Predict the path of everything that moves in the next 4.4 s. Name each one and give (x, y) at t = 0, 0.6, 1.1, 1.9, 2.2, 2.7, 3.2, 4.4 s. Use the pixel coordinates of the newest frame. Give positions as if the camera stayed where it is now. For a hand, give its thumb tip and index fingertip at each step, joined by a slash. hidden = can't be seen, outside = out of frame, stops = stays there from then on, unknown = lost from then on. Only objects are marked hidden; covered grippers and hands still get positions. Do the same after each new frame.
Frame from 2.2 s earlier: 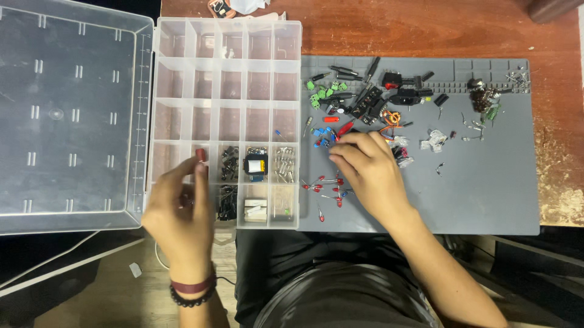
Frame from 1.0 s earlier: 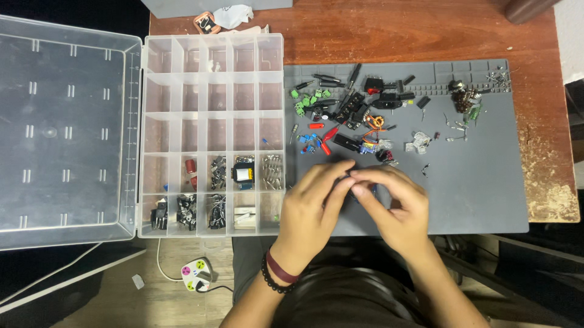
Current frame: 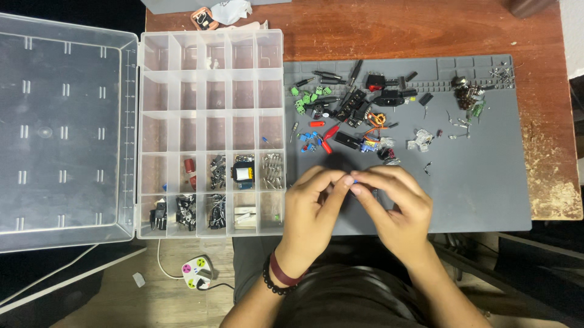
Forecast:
small dark blue capacitor: (353, 181) (340, 196) (150, 179) (161, 181) stops
small light blue capacitor: hidden hidden hidden hidden (317, 144) (352, 178) hidden hidden
left hand: (350, 178)/(351, 183) (338, 204)/(338, 191) (153, 182)/(147, 179) (170, 201)/(178, 193) (251, 193)/(254, 175) (352, 184)/(350, 173) (342, 184)/(341, 184) (336, 184)/(338, 181)
right hand: (353, 185)/(355, 172) (350, 188)/(351, 208) (354, 192)/(353, 205) (313, 155)/(310, 141) (326, 151)/(324, 149) (362, 173)/(358, 190) (347, 183)/(339, 175) (339, 193)/(345, 176)

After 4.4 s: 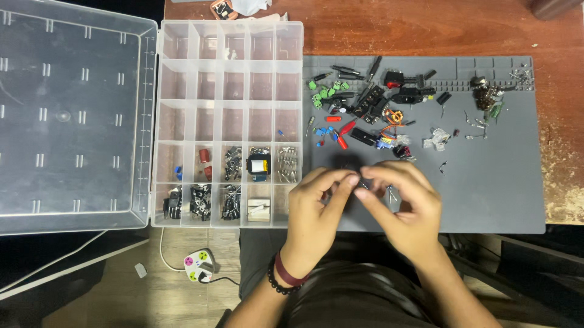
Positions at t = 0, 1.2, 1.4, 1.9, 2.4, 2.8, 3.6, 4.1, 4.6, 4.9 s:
small light blue capacitor: hidden (212, 171) (170, 166) (178, 172) stops
small blue disc capacitor: hidden hidden hidden hidden (333, 144) hidden hidden (373, 191) stops
left hand: (355, 178)/(357, 176) (219, 177)/(208, 167) (169, 172)/(166, 160) (172, 177)/(172, 168) (247, 177)/(251, 166) (317, 179)/(323, 167) (362, 183)/(366, 181) (369, 188)/(374, 177) stops
right hand: (357, 187)/(364, 171) (344, 196)/(345, 213) (342, 191)/(345, 204) (351, 159)/(346, 151) (339, 146)/(337, 140) (347, 157)/(352, 159) (367, 188)/(365, 182) (367, 190)/(370, 185) (366, 190)/(364, 178) (374, 185)/(371, 178)

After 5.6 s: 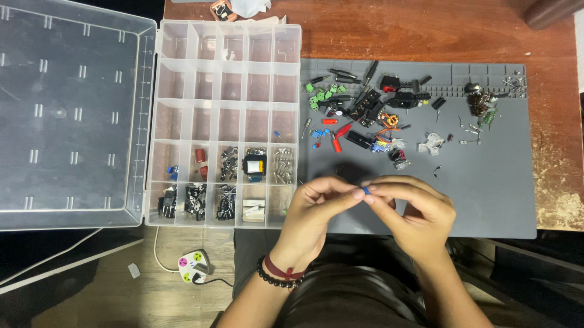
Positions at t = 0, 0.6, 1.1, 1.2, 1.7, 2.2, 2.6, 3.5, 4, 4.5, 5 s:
small blue disc capacitor: (366, 190) (360, 187) (175, 174) (167, 170) (174, 165) stops
small light blue capacitor: hidden hidden hidden hidden hidden (323, 141) hidden hidden hidden (369, 191) (361, 189)
left hand: (363, 193)/(360, 187) (359, 193)/(359, 180) (181, 170)/(178, 163) (158, 172)/(159, 164) (181, 176)/(180, 163) (232, 173)/(233, 164) (340, 183)/(343, 165) (350, 181)/(355, 176) (357, 190)/(361, 182) (362, 197)/(369, 182) (358, 192)/(363, 179)
right hand: (364, 194)/(368, 190) (369, 187)/(362, 197) (349, 188)/(349, 199) (347, 182)/(347, 193) (323, 147)/(320, 134) (327, 142)/(328, 138) (362, 155)/(362, 156) (354, 185)/(352, 175) (370, 184)/(363, 192) (374, 189)/(372, 182) (367, 195)/(367, 182)

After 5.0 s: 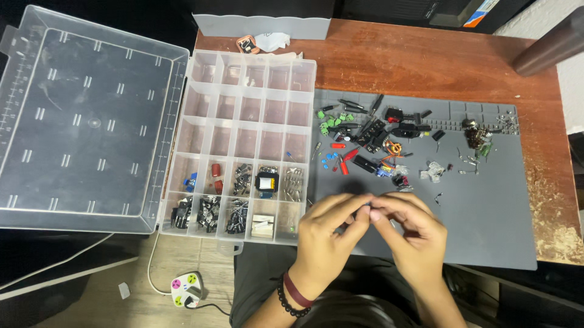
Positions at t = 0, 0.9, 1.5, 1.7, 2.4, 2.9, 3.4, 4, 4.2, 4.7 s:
small light blue capacitor: (370, 205) (361, 208) (350, 206) (332, 216) (191, 166) stops
small blue capacitor: hidden hidden hidden hidden hidden (325, 166) hidden hidden hidden (360, 216)
left hand: (366, 210)/(370, 198) (348, 212)/(356, 202) (337, 212)/(335, 194) (321, 221)/(330, 203) (177, 186)/(180, 180) (223, 199)/(224, 190) (286, 199)/(290, 185) (354, 212)/(349, 203) (359, 212)/(356, 203) (357, 212)/(361, 223)
right hand: (373, 215)/(374, 202) (368, 208)/(360, 212) (349, 211)/(347, 209) (337, 212)/(333, 237) (354, 205)/(350, 209) (328, 173)/(329, 164) (343, 172)/(341, 172) (360, 207)/(360, 210) (365, 209)/(364, 214) (365, 219)/(364, 212)

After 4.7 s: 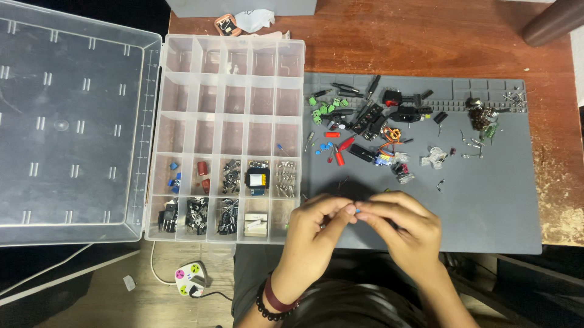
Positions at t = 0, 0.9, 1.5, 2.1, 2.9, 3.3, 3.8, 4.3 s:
small blue capacitor: (357, 211) (361, 187) (364, 185) (305, 209) hidden hidden hidden hidden
left hand: (353, 208)/(357, 218) (352, 185)/(357, 186) (355, 191)/(361, 183) (300, 215)/(299, 206) (196, 192)/(183, 177) (256, 202)/(255, 184) (338, 190)/(339, 169) (349, 184)/(353, 171)
right hand: (362, 214)/(361, 207) (365, 191)/(367, 181) (368, 189)/(365, 195) (323, 204)/(338, 218) (342, 164)/(339, 159) (320, 157)/(321, 151) (360, 174)/(359, 173) (357, 185)/(358, 185)

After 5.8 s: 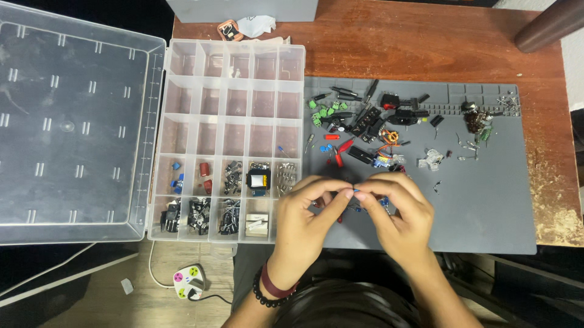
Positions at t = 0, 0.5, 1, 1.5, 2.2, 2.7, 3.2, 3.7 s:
small blue capacitor: (355, 190) (353, 192) (350, 193) (347, 194) (296, 198) (171, 184) hidden hidden
left hand: (349, 192)/(352, 191) (352, 196)/(353, 188) (340, 197)/(350, 190) (339, 192)/(343, 198) (286, 201)/(292, 194) (164, 179)/(161, 175) (175, 177)/(173, 175) (222, 174)/(221, 171)
right hand: (359, 192)/(360, 190) (361, 194)/(361, 202) (359, 189)/(354, 203) (349, 200)/(354, 192) (333, 199)/(332, 211) (340, 185)/(339, 196) (343, 160)/(340, 157) (325, 151)/(326, 151)

